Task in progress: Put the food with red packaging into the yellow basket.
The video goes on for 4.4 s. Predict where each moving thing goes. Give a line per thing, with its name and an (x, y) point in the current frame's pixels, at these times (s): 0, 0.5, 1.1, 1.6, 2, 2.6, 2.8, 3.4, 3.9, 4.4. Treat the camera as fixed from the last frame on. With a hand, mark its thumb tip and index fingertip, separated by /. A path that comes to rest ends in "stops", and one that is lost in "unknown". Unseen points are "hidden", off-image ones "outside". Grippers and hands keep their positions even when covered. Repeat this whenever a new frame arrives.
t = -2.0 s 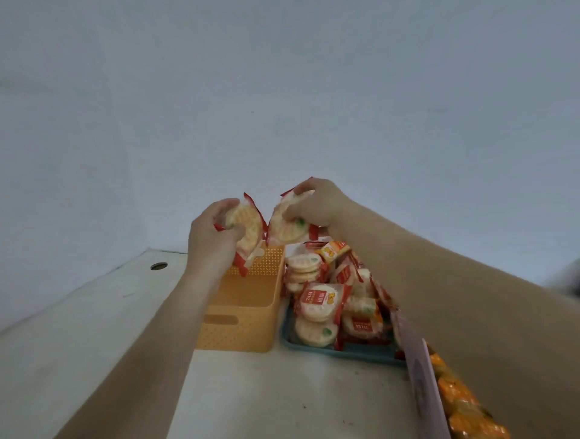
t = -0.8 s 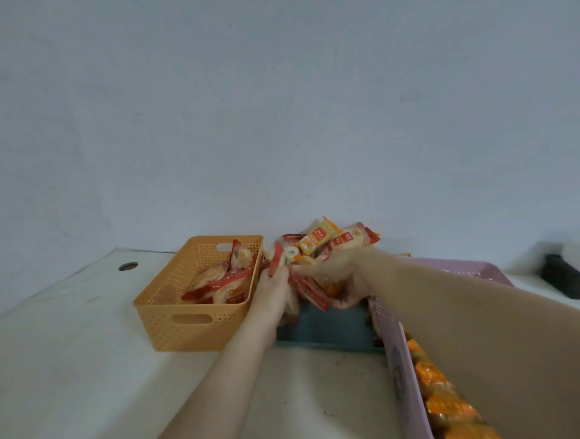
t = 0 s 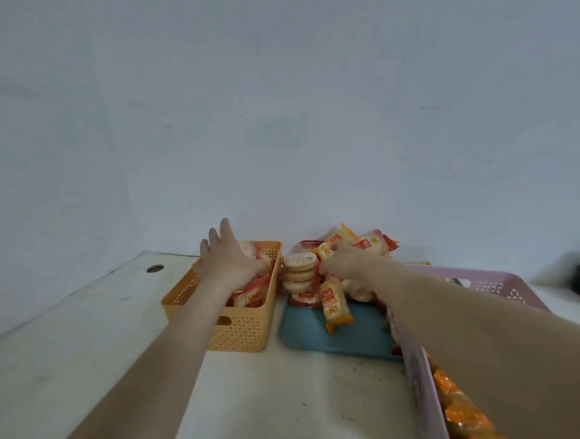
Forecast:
bunch of red rice cracker packets: (249, 270) (229, 278) (229, 278) (229, 278) (229, 278) (229, 278) (229, 278) hidden hidden hidden
stack of red rice cracker packets: (300, 273) (311, 253) (320, 220) (226, 266) (226, 266) (226, 266) (226, 266) hidden hidden hidden
bunch of red rice cracker packets: hidden hidden hidden hidden (297, 280) (310, 276) (309, 252) (241, 269) (225, 279) (225, 279)
orange snack packet: (334, 304) (334, 304) (334, 304) (334, 304) (334, 304) (334, 304) (334, 304) (334, 304) (333, 308) (439, 257)
left hand: (268, 259)/(231, 219) (323, 271)/(303, 241) (317, 224)/(309, 193) (293, 272)/(302, 247) (311, 303)/(303, 267) (329, 278)/(309, 263) (316, 264)/(303, 245) (229, 275)/(228, 241) (341, 310)/(328, 303) (457, 279)/(405, 210)
right hand: (321, 269)/(333, 249) (305, 248)/(305, 251) (319, 193)/(307, 216) (303, 288)/(301, 277) (312, 294)/(301, 270) (303, 263)/(317, 275) (309, 231)/(315, 261) (247, 248)/(261, 255) (338, 301)/(326, 288) (422, 268)/(409, 244)

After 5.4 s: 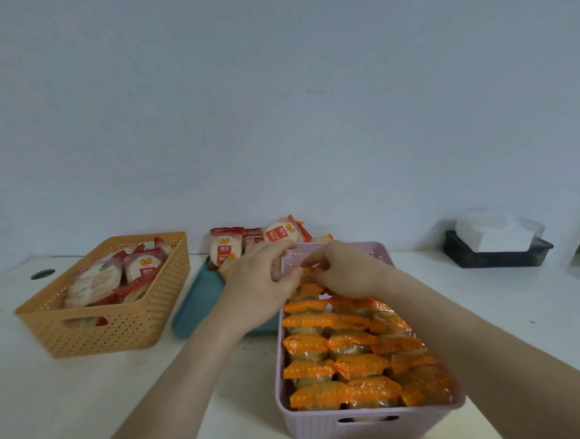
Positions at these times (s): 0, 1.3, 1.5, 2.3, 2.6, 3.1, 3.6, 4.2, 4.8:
orange snack packet: (310, 274) (293, 289) stops
orange snack packet: (227, 267) (252, 263) (242, 261) (309, 216) (304, 226) (304, 279) (318, 279) (321, 285) hidden
orange snack packet: hidden (338, 254) (336, 254) (341, 214) (340, 209) (346, 265) (342, 283) (342, 288) (326, 297)
left hand: (300, 266)/(303, 244) (262, 275)/(255, 254) (253, 269)/(249, 247) (308, 214)/(305, 196) (303, 232)/(309, 213) (299, 269)/(305, 272) (325, 289)/(325, 268) (335, 290)/(329, 281) (320, 292)/(330, 272)
right hand: (309, 270)/(298, 269) (322, 252)/(316, 231) (324, 251)/(323, 247) (351, 223)/(357, 212) (356, 218)/(359, 205) (368, 249)/(354, 242) (339, 301)/(311, 258) (341, 289)/(317, 272) (323, 288)/(306, 282)

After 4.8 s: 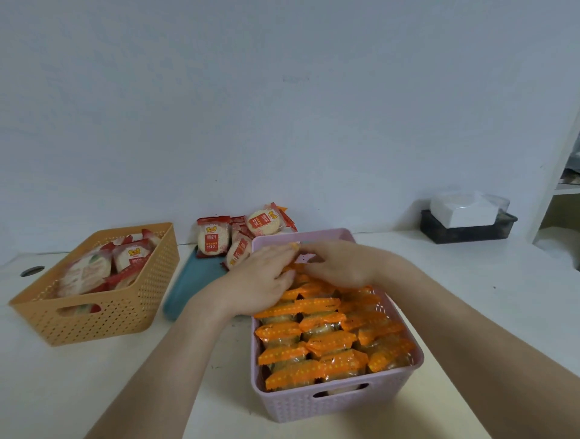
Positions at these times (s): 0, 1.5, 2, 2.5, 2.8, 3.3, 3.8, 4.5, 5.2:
orange snack packet: hidden (249, 191) (295, 214) (272, 211) (238, 189) (258, 193) (307, 250) (302, 250) (308, 251)
orange snack packet: hidden (344, 220) (342, 198) (325, 202) (325, 201) (334, 207) (347, 224) (334, 268) (335, 267)
red rice cracker packet: hidden (322, 211) (324, 198) (297, 190) (270, 185) (301, 173) (320, 185) (308, 206) (321, 222)
left hand: (298, 267)/(308, 249) (248, 186)/(243, 168) (306, 210)/(303, 188) (284, 198)/(277, 181) (253, 187)/(246, 169) (271, 175)/(264, 158) (324, 255)/(319, 240) (302, 203)/(309, 179) (325, 253)/(327, 246)
right hand: (300, 263)/(285, 259) (320, 197)/(320, 185) (325, 182)/(334, 166) (303, 168)/(309, 169) (302, 184)/(304, 176) (309, 183)/(312, 182) (328, 196)/(328, 194) (313, 257)/(324, 259) (325, 227)/(327, 230)

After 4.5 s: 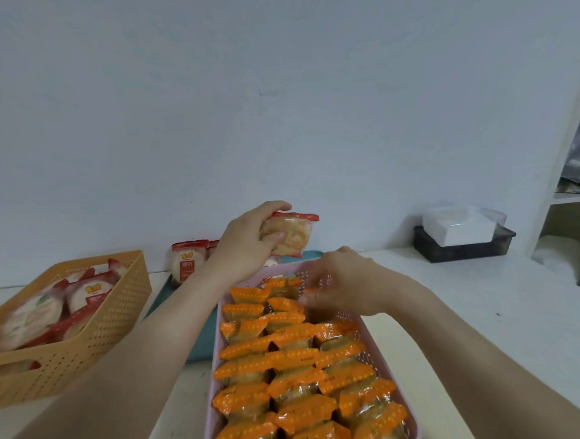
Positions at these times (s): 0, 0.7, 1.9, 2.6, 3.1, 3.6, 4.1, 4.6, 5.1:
orange snack packet: (282, 286) (289, 287) (279, 283) (277, 298) stops
orange snack packet: (319, 306) (320, 305) (315, 308) (316, 318) stops
red rice cracker packet: (289, 234) (306, 248) hidden (275, 267) (279, 267) (294, 254) (255, 238) (199, 269) (156, 274)
red rice cracker packet: (242, 246) (242, 246) (242, 246) (242, 246) (242, 246) (250, 256) (222, 239) (166, 284) (110, 290)
left hand: (281, 231)/(289, 203) (308, 289)/(311, 279) (288, 280)/(292, 263) (229, 244)/(240, 238) (257, 272)/(252, 265) (242, 250)/(243, 239) (219, 220)/(234, 217) (193, 293)/(190, 249) (97, 328)/(101, 305)
right hand: (294, 296)/(307, 295) (310, 254)/(312, 257) (315, 296)/(299, 306) (306, 242)/(295, 245) (281, 273)/(281, 255) (298, 258)/(295, 240) (258, 235)/(255, 225) (192, 283)/(190, 261) (138, 273)/(153, 260)

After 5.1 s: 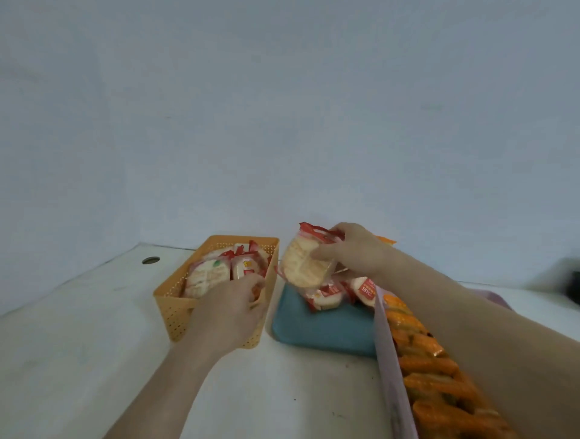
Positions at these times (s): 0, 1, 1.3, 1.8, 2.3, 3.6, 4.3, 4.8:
red rice cracker packet: (308, 259) (224, 275) stops
bunch of red rice cracker packets: (361, 290) (367, 278) (364, 277) (359, 277) (345, 252) (239, 244) stops
orange snack packet: hidden (376, 237) (376, 237) (376, 237) hidden (380, 238) (461, 243) (503, 279)
orange snack packet: hidden hidden hidden hidden hidden (386, 237) (503, 282) (507, 316)
left hand: (269, 295)/(269, 275) (334, 278)/(333, 274) (373, 282)/(360, 258) (365, 286)/(354, 250) (358, 259)/(340, 238) (386, 248)/(376, 230) (459, 233)/(463, 215) (503, 284)/(510, 266)
right hand: (310, 255)/(317, 245) (361, 271)/(359, 247) (374, 271)/(373, 252) (368, 256)/(363, 257) (349, 243)/(352, 237) (376, 248)/(379, 233) (491, 278)/(477, 267) (500, 313)/(496, 276)

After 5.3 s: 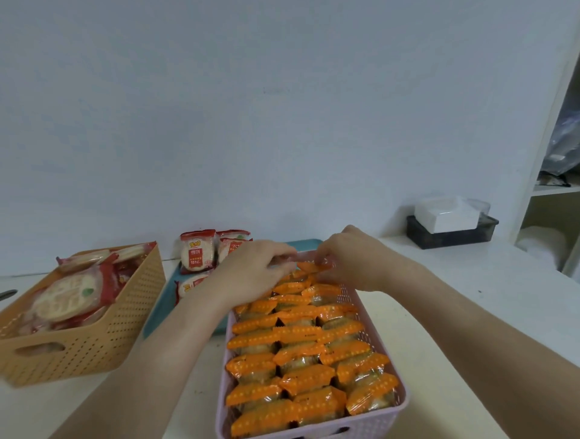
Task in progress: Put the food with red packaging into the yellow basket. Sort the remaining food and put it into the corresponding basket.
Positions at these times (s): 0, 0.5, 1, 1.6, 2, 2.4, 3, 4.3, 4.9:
yellow perforated basket: (80, 315) (80, 315) (80, 315) (80, 315) (80, 315) (80, 315) (80, 315) (87, 315) (225, 287)
purple perforated basket: (308, 353) (308, 353) (305, 356) (371, 293) (405, 267) (397, 259) (390, 253) (380, 249) (380, 249)
orange snack packet: (304, 268) (310, 268) (318, 269) hidden hidden hidden hidden hidden hidden
left hand: (296, 259)/(304, 251) (287, 289)/(277, 256) (247, 335)/(260, 314) (320, 301)/(329, 265) (370, 265)/(372, 242) (367, 242)/(373, 233) (351, 240)/(353, 223) (123, 315)/(122, 281) (280, 347)/(286, 308)
right hand: (309, 271)/(312, 264) (293, 292)/(305, 255) (352, 311)/(351, 328) (428, 265)/(410, 286) (453, 250)/(430, 251) (438, 245)/(422, 238) (437, 235)/(420, 228) (218, 293)/(216, 279) (255, 270)/(250, 268)

